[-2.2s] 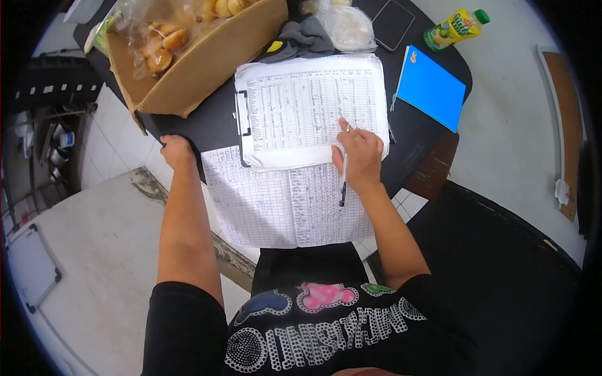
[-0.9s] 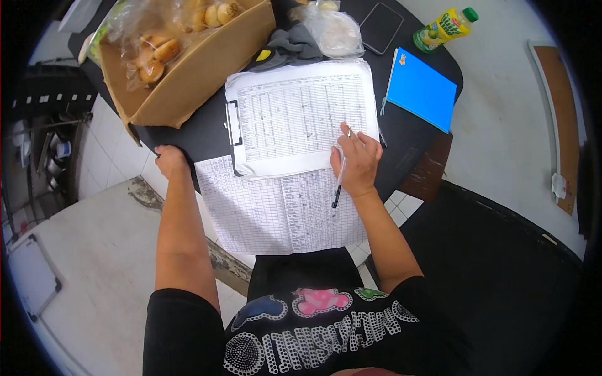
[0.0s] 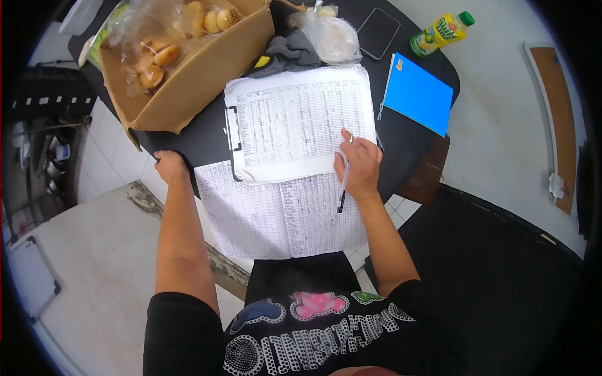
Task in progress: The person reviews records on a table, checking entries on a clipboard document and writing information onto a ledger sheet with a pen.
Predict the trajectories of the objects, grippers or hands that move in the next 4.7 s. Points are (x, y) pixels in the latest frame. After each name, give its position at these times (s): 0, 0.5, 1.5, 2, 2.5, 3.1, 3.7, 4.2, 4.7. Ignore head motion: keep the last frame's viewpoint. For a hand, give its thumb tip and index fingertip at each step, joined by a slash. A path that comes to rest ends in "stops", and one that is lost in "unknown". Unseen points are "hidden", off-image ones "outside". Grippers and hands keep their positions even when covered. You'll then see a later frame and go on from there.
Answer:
right hand: (342, 156)/(344, 146) (349, 154)/(352, 145) (358, 152)/(361, 135) (351, 153)/(353, 141) stops

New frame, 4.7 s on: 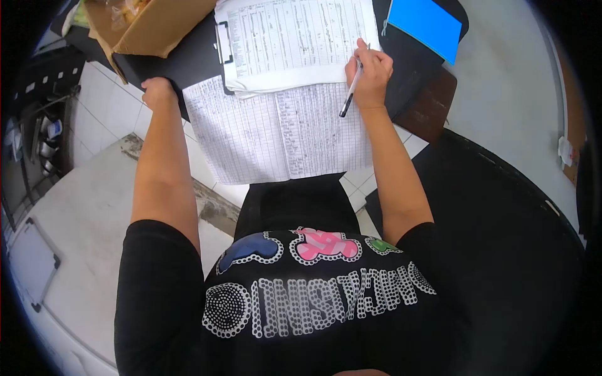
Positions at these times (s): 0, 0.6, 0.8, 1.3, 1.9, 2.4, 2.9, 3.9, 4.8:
clear ballpoint pen with black end: (355, 83) (372, 110) (376, 168) (380, 199) (351, 192) (343, 193) stops
left hand: (144, 84)/(152, 94) (144, 86)/(152, 94) (145, 81)/(150, 90) (182, 139)/(180, 140) (179, 174)/(181, 172) (196, 185)/(195, 184) (195, 179)/(195, 177) stops
right hand: (354, 61)/(356, 50) (368, 93)/(370, 82) (373, 146)/(376, 136) (377, 175)/(379, 165) (339, 172)/(345, 163) (340, 177)/(337, 168) stops

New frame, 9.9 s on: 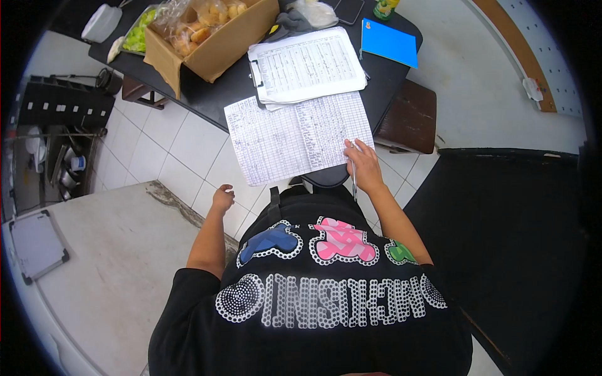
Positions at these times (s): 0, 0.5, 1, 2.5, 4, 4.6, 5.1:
clear ballpoint pen with black end: (354, 174) (354, 173) (354, 173) (357, 170) (373, 133) stops
left hand: (233, 194)/(232, 189) (233, 193)/(232, 188) (232, 193)/(232, 188) (197, 103)/(197, 116) stops
right hand: (352, 161)/(348, 153) (352, 161)/(348, 153) (352, 162)/(348, 153) (353, 158)/(349, 149) (357, 121)/(352, 131) stops

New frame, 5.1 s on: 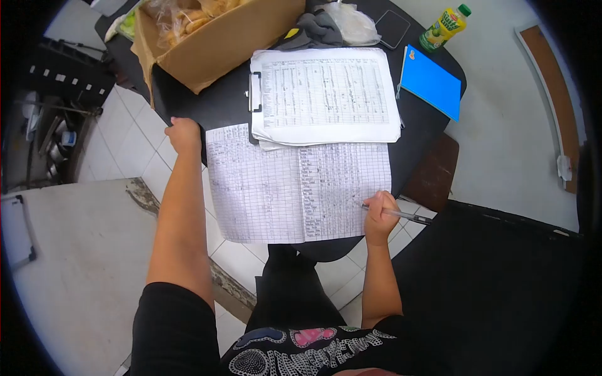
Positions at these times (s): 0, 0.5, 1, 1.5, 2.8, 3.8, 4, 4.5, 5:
clear ballpoint pen with black end: (395, 213) (397, 214) (392, 214) (396, 216) (395, 217) (392, 217) (395, 217) (399, 213) (408, 210)
right hand: (379, 192)/(369, 202) (374, 192)/(371, 202) (373, 192)/(377, 206) (377, 193)/(380, 209) (377, 194)/(380, 211) (377, 194)/(379, 211) (377, 195)/(380, 211) (382, 192)/(383, 205) (393, 216)/(394, 206)

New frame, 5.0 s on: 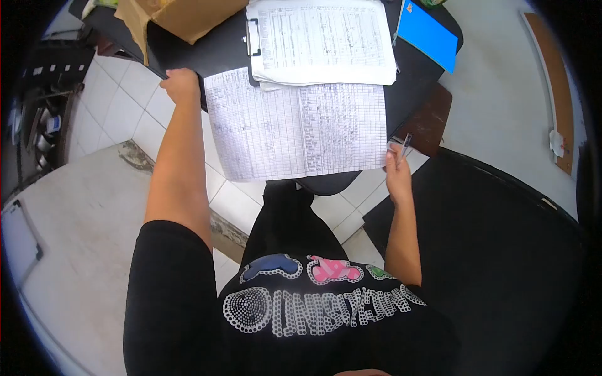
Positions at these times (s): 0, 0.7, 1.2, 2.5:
clear ballpoint pen with black end: (403, 149) (391, 139) (403, 146) (384, 171)
left hand: (170, 71)/(169, 84) (169, 72)/(170, 84) (173, 67)/(170, 81) (204, 182)/(203, 181)
right hand: (389, 153)/(389, 144) (379, 147)/(380, 142) (384, 152)/(381, 141) (368, 173)/(369, 160)

